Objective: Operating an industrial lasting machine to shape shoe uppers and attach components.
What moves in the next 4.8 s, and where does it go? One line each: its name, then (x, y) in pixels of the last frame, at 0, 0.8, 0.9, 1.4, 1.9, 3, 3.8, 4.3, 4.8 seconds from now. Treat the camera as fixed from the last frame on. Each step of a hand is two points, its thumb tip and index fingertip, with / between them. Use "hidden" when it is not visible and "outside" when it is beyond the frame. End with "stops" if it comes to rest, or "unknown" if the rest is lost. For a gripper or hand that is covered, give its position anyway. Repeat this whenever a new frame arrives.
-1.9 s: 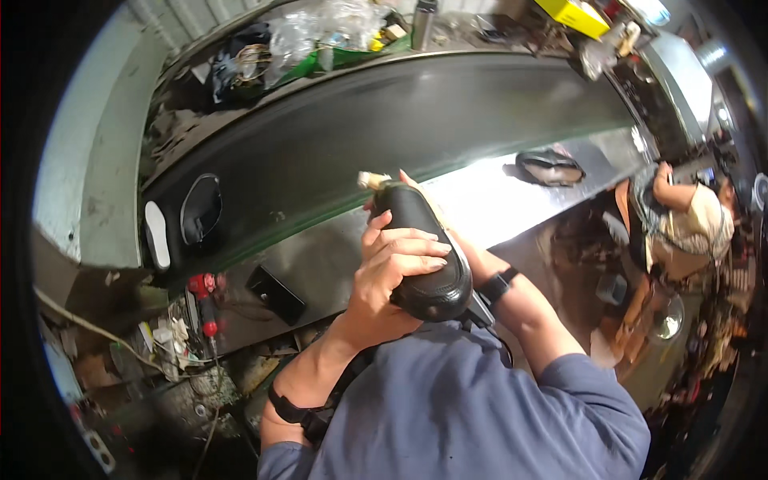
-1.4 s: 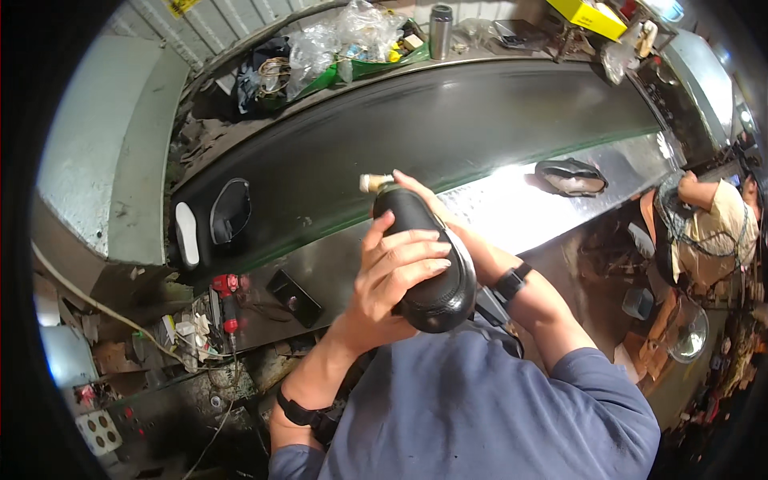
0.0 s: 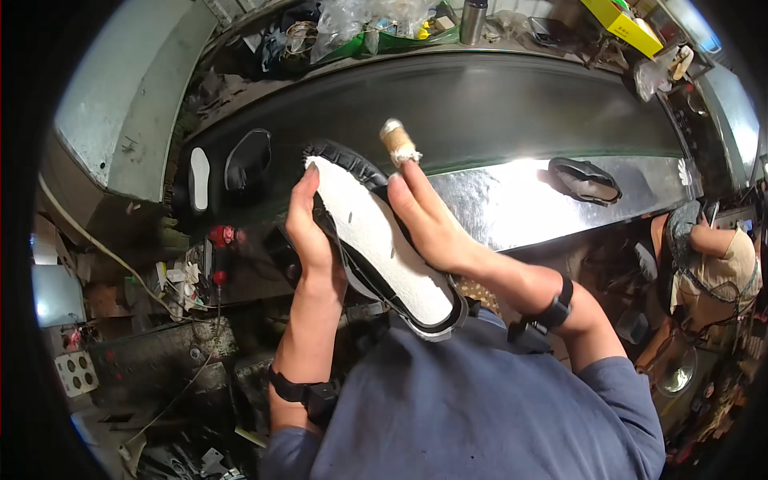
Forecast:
black leather shoe with white insole: (382, 240) (376, 207) (366, 199) (383, 184) (386, 179) (385, 207) (391, 219) (384, 242) (394, 218)
left hand: (313, 171)/(339, 165) (291, 169)/(333, 146) (294, 173)/(338, 150) (308, 195)/(358, 159) (347, 217)/(346, 162) (338, 226)/(345, 183) (377, 270)/(374, 202) (396, 265)/(361, 209) (421, 279)/(364, 213)
right hand: (385, 176)/(384, 159) (373, 202)/(376, 170) (362, 206)/(382, 155) (385, 188)/(388, 155) (395, 219)/(399, 153) (393, 240)/(381, 175) (427, 139)/(397, 125) (409, 165)/(388, 136) (420, 176)/(408, 112)

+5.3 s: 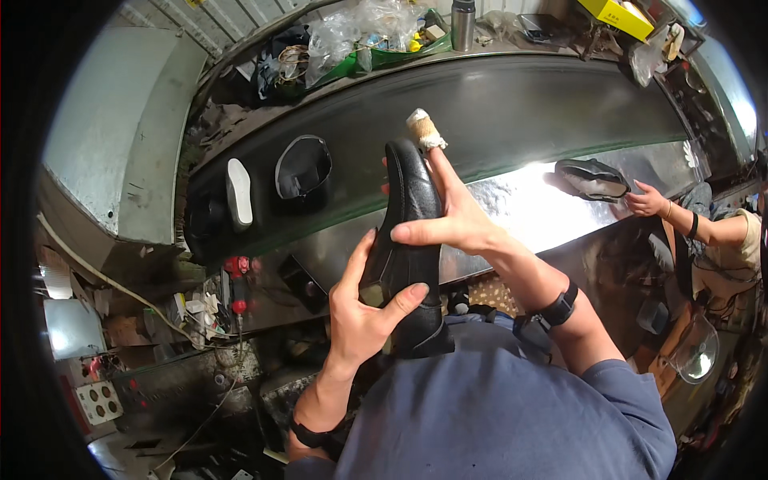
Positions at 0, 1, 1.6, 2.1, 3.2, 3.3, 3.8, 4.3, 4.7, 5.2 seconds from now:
black leather shoe with white insole: (410, 246) (555, 117) (595, 128) stops
black leather shoe upper: (304, 168) (309, 162) (436, 199) (461, 196) (425, 262) (423, 262) (413, 293) (311, 471) outside outside
green shoe last with white insole: (240, 192) (240, 192) (252, 182) (371, 222) (458, 284) (457, 285) (458, 325) outside outside outside
left hand: (424, 288)/(377, 232) (336, 206)/(325, 183) (270, 213)/(242, 200) (414, 274)/(428, 264) (386, 220)/(382, 233) (396, 225)/(379, 232) (377, 254)/(365, 252) (252, 453)/(261, 439) outside outside
right hand: (403, 213)/(400, 142) (538, 133)/(565, 117) (504, 226)/(489, 222) (519, 222)/(506, 215) (457, 310)/(460, 273) (460, 314)/(461, 277) (438, 293)/(445, 267) (321, 432)/(315, 423) outside outside/(266, 467)

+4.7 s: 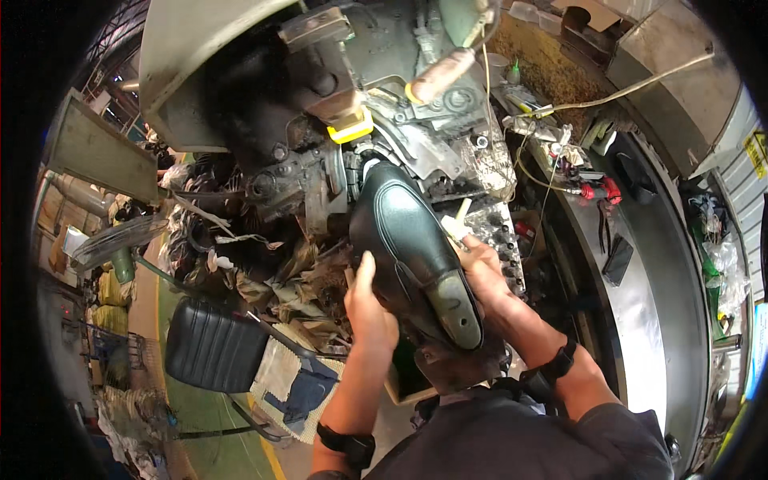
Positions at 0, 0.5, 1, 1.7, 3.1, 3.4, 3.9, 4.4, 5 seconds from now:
black leather shoe upper: (406, 240) (389, 205) stops
green shoe last with white insole: (454, 308) (419, 261) stops
left hand: (364, 253)/(378, 244) (366, 228)/(382, 223) (369, 230)/(386, 222) (366, 229)/(373, 232) (367, 354)/(365, 353) (336, 342)/(332, 340) (347, 340)/(346, 337) (350, 360)/(350, 358) (356, 358)/(355, 355)
right hand: (450, 240)/(442, 229) (424, 209)/(437, 196) (426, 213)/(434, 202) (423, 205)/(436, 192) (516, 237)/(541, 211) (537, 264)/(548, 250) (495, 299)/(493, 293) (491, 291)/(496, 287) (495, 294)/(496, 293)

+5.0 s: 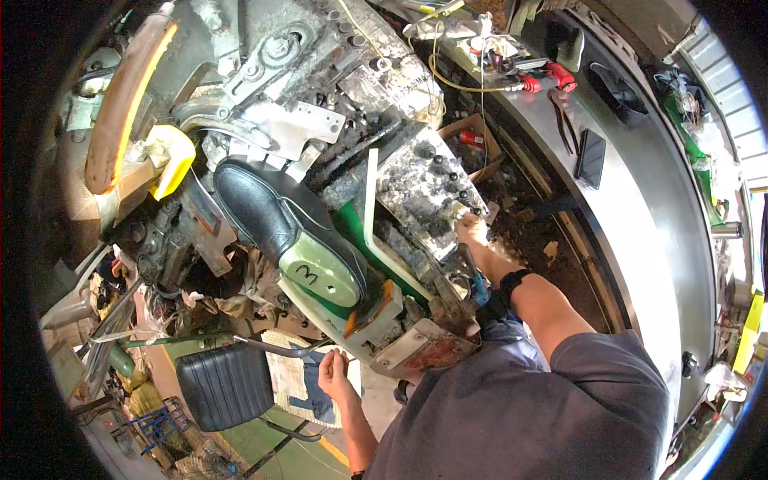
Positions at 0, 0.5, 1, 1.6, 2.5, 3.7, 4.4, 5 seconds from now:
left hand: (335, 355)/(334, 351) (337, 354)/(336, 350) (336, 358)/(336, 354) (335, 358)/(334, 354) (309, 356)/(310, 350) (423, 351)/(423, 333) (432, 220)/(435, 222) (432, 226)/(440, 227)
right hand: (458, 224)/(459, 223) (456, 224)/(460, 221) (461, 232)/(463, 218) (463, 220)/(464, 214) (491, 242)/(511, 234) (535, 297)/(543, 288) (630, 316)/(643, 298) (633, 313)/(648, 295)

